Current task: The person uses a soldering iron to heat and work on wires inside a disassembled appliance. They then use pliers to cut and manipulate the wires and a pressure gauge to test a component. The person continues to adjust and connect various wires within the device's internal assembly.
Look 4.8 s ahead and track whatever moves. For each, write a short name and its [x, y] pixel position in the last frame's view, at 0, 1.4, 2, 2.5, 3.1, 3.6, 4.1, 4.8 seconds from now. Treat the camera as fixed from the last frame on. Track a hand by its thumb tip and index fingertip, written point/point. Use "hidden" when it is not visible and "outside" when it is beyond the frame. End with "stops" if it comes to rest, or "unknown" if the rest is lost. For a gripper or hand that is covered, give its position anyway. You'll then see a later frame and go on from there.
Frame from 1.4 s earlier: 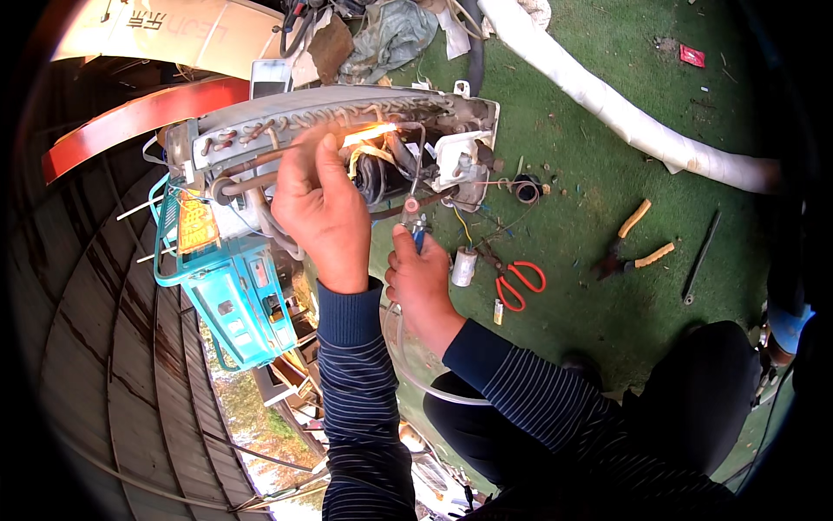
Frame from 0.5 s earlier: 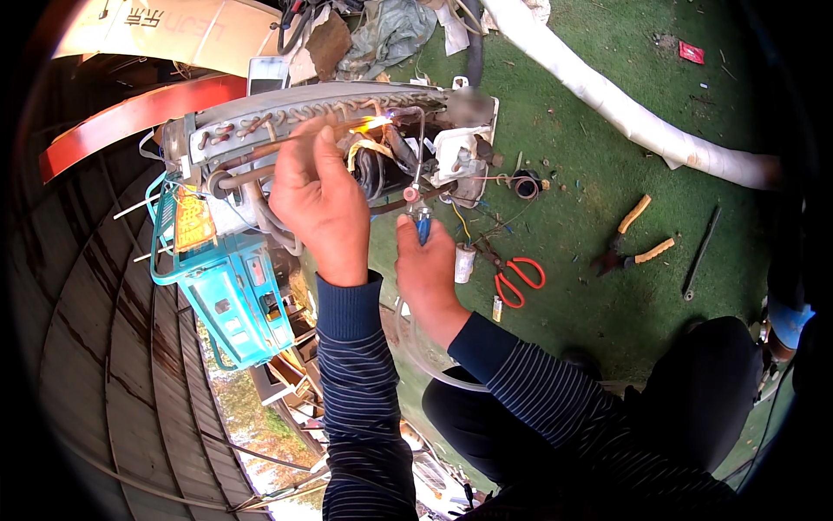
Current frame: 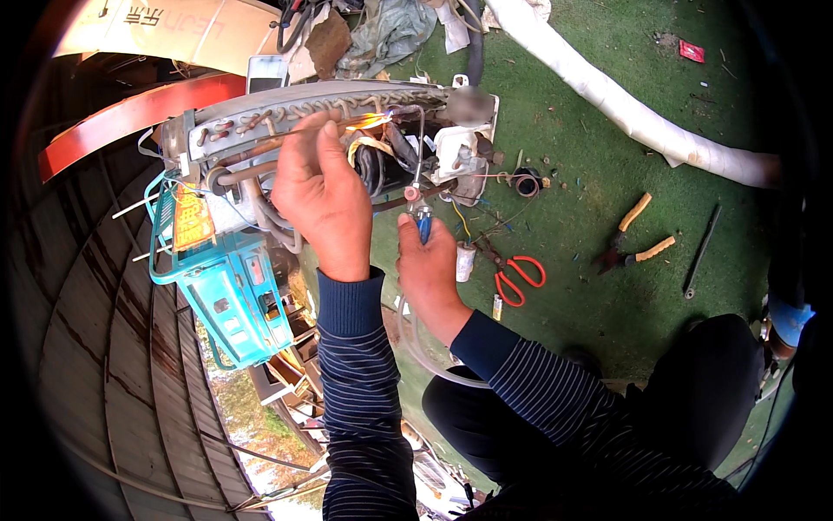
blue-handled gas torch: [418, 206] [419, 210] [425, 209] [441, 203] [471, 117] [500, 120] [496, 135] [450, 122]
thin brazing rod: [338, 121] [340, 126] [341, 126] [292, 139] [220, 316] [197, 369] [204, 333] [219, 258]
left hand: [330, 125]/[328, 115] [332, 130]/[329, 120] [334, 128]/[331, 115] [304, 132]/[302, 119] [217, 342]/[201, 325] [204, 393]/[187, 373] [211, 319]/[196, 299] [237, 225]/[220, 208]
right hand: [401, 218]/[409, 236] [405, 220]/[413, 242] [411, 217]/[418, 239] [422, 212]/[429, 235] [444, 138]/[447, 157] [480, 133]/[482, 158] [479, 151]/[480, 169] [438, 141]/[441, 162]

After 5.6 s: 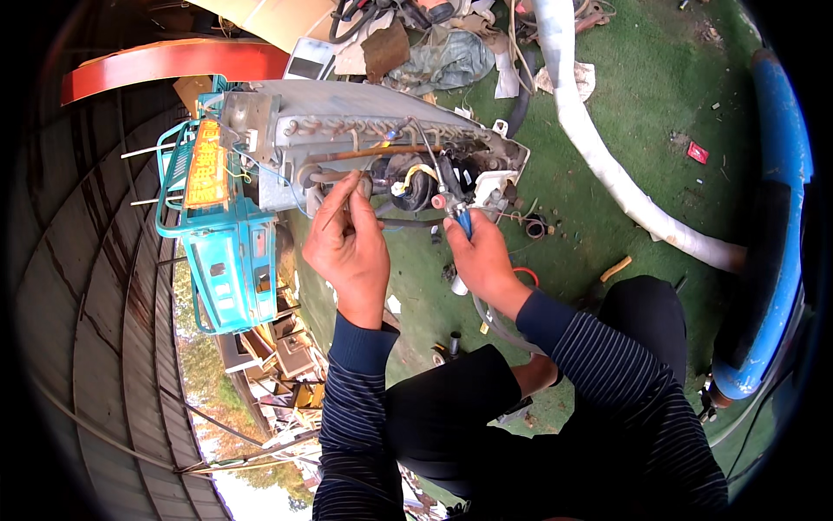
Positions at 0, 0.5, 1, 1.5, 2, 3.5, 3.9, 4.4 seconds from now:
thin brazing rod: [345, 198] [323, 200] [332, 199] [342, 187] [344, 185] stops
left hand: [358, 194]/[353, 175] [340, 187]/[332, 173] [348, 188]/[345, 175] [350, 183]/[347, 171] [354, 181]/[351, 169] stops

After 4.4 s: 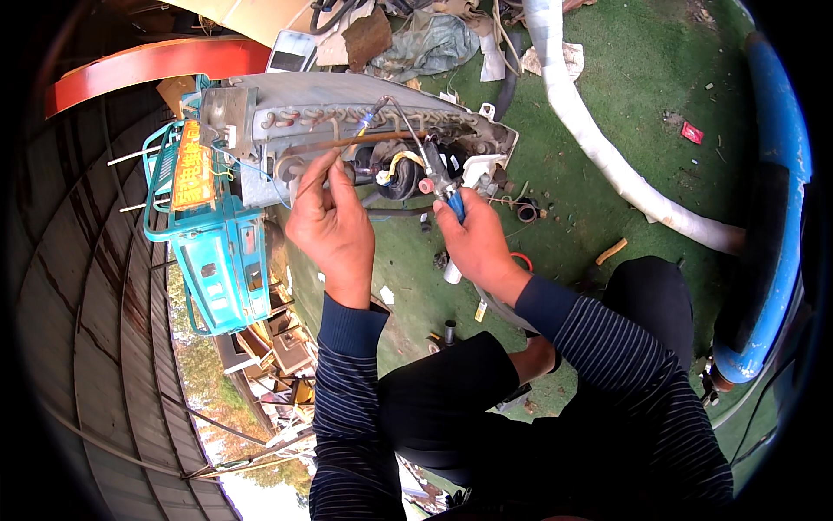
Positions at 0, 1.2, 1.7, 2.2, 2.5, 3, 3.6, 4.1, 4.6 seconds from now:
blue-handled gas torch: [442, 186] [457, 177] [452, 188] [396, 329] [405, 330] [409, 331] [429, 329] [433, 320] [434, 318]
thin brazing rod: [325, 171] [318, 175] [234, 381] [352, 421] [426, 385] hidden hidden [497, 354] [497, 354]
left hand: [337, 166]/[331, 153] [333, 170]/[327, 154] [255, 360]/[231, 352] [360, 431]/[354, 424] [430, 388]/[430, 378] [485, 347]/[486, 340] [451, 325]/[452, 315] [451, 321]/[458, 315] [446, 318]/[460, 317]
right hand: [437, 205]/[454, 214] [445, 194]/[458, 197] [428, 215]/[442, 216] [397, 346]/[412, 343] [399, 342]/[435, 345] [396, 348]/[424, 347] [418, 362]/[437, 327] [426, 350]/[444, 320] [427, 347]/[450, 319]

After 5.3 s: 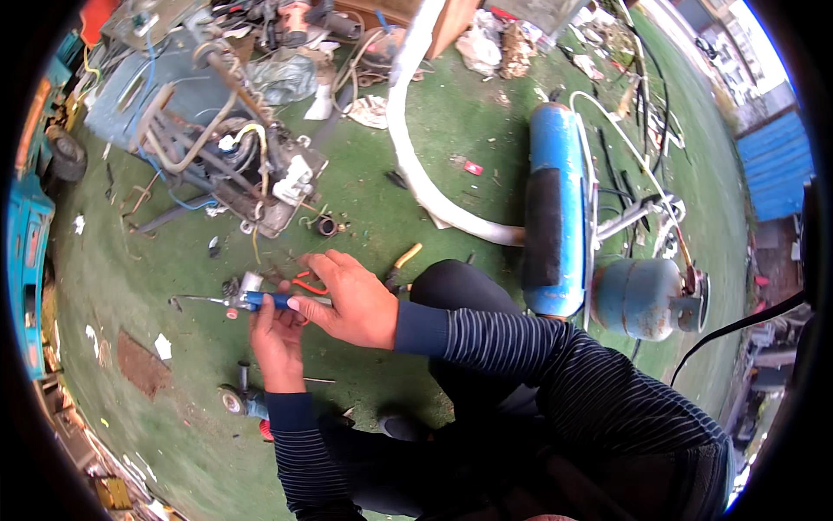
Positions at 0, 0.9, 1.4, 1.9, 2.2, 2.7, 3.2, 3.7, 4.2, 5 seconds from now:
blue-handled gas torch: [245, 300] [245, 338] [252, 339] [261, 351] [267, 363] [277, 365] [273, 367] [280, 361] [282, 354] [581, 175]
left hand: [266, 298]/[274, 286] [260, 329]/[262, 336] [267, 328]/[272, 334] [277, 341]/[281, 348] [281, 352]/[285, 356] [289, 357]/[293, 360] [308, 321]/[312, 332] [288, 341]/[287, 363] [300, 338]/[304, 339] [458, 303]/[442, 285]
right hand: [305, 302]/[313, 262] [699, 300]/[700, 306] [701, 294]/[699, 312] [704, 296]/[697, 308] [701, 294]/[698, 309] [699, 281]/[691, 288] [695, 271]/[700, 275] [668, 238]/[677, 223] [484, 350]/[476, 335] [580, 220]/[578, 221]

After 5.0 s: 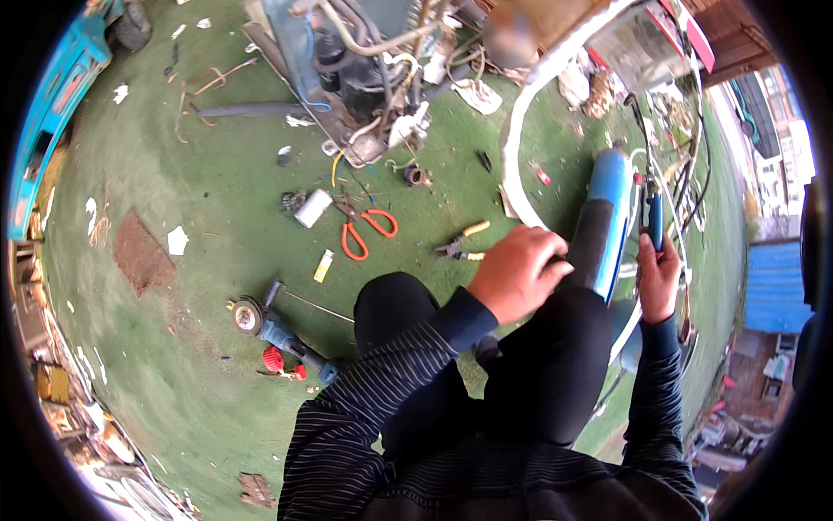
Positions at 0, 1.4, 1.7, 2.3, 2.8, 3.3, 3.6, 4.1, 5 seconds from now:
yellow-handled pliers: [462, 244] [461, 244] [451, 238] [309, 197] [334, 419] [339, 425] [346, 425] stops
thin copper capillary tube: hidden hidden hidden hidden hidden hidden hidden [404, 200] [416, 234]
left hand: [558, 267]/[548, 250] [456, 260]/[445, 242] [442, 252]/[430, 235] [309, 212]/[286, 207] [344, 418]/[328, 423] [348, 418]/[336, 430] [311, 416]/[309, 416] [319, 295]/[308, 290] [286, 367]/[267, 382]
right hand: [644, 238]/[639, 240] [544, 424]/[541, 428] [500, 433]/[508, 432] [540, 387]/[539, 390] [611, 275]/[604, 280] [500, 216]/[499, 220] [442, 198]/[445, 188] [424, 212]/[426, 202] [409, 236]/[414, 223]

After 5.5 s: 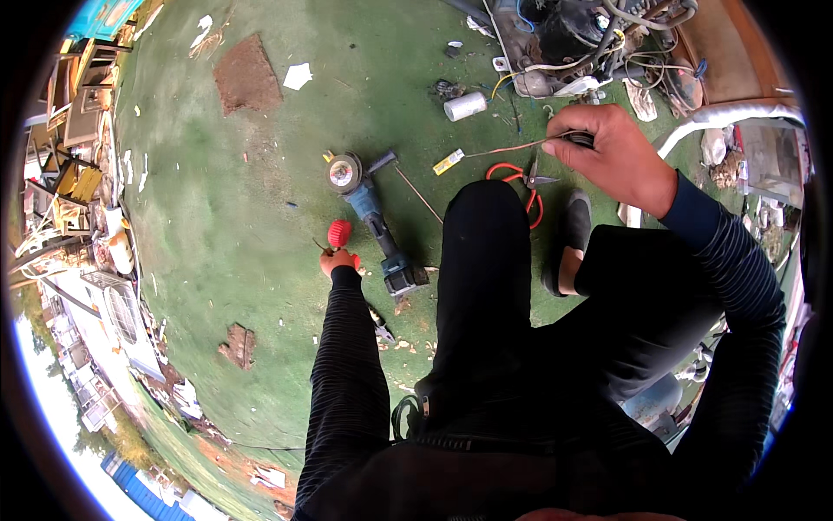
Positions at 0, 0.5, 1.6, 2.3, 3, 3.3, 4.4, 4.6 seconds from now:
red pressure gauge: [340, 236] [417, 252] [460, 256] [299, 237] [298, 256] [298, 250] [353, 229] [353, 229]
thin copper capillary tube: [513, 147] [449, 127] [538, 110] [222, 190] [234, 256] [244, 231] [295, 208] [295, 208]
left hand: [340, 248]/[331, 243] [382, 261]/[383, 214] [414, 250]/[444, 200] [299, 241]/[272, 229] [298, 264]/[292, 263] [299, 258]/[288, 258] [554, 165]/[557, 137] [561, 157]/[551, 117]
right hand: [553, 148]/[555, 139] [510, 110]/[520, 121] [553, 124]/[557, 123] [572, 104]/[567, 109] [552, 275]/[545, 233] [681, 479]/outside [545, 207]/[543, 214] [547, 208]/[542, 217]

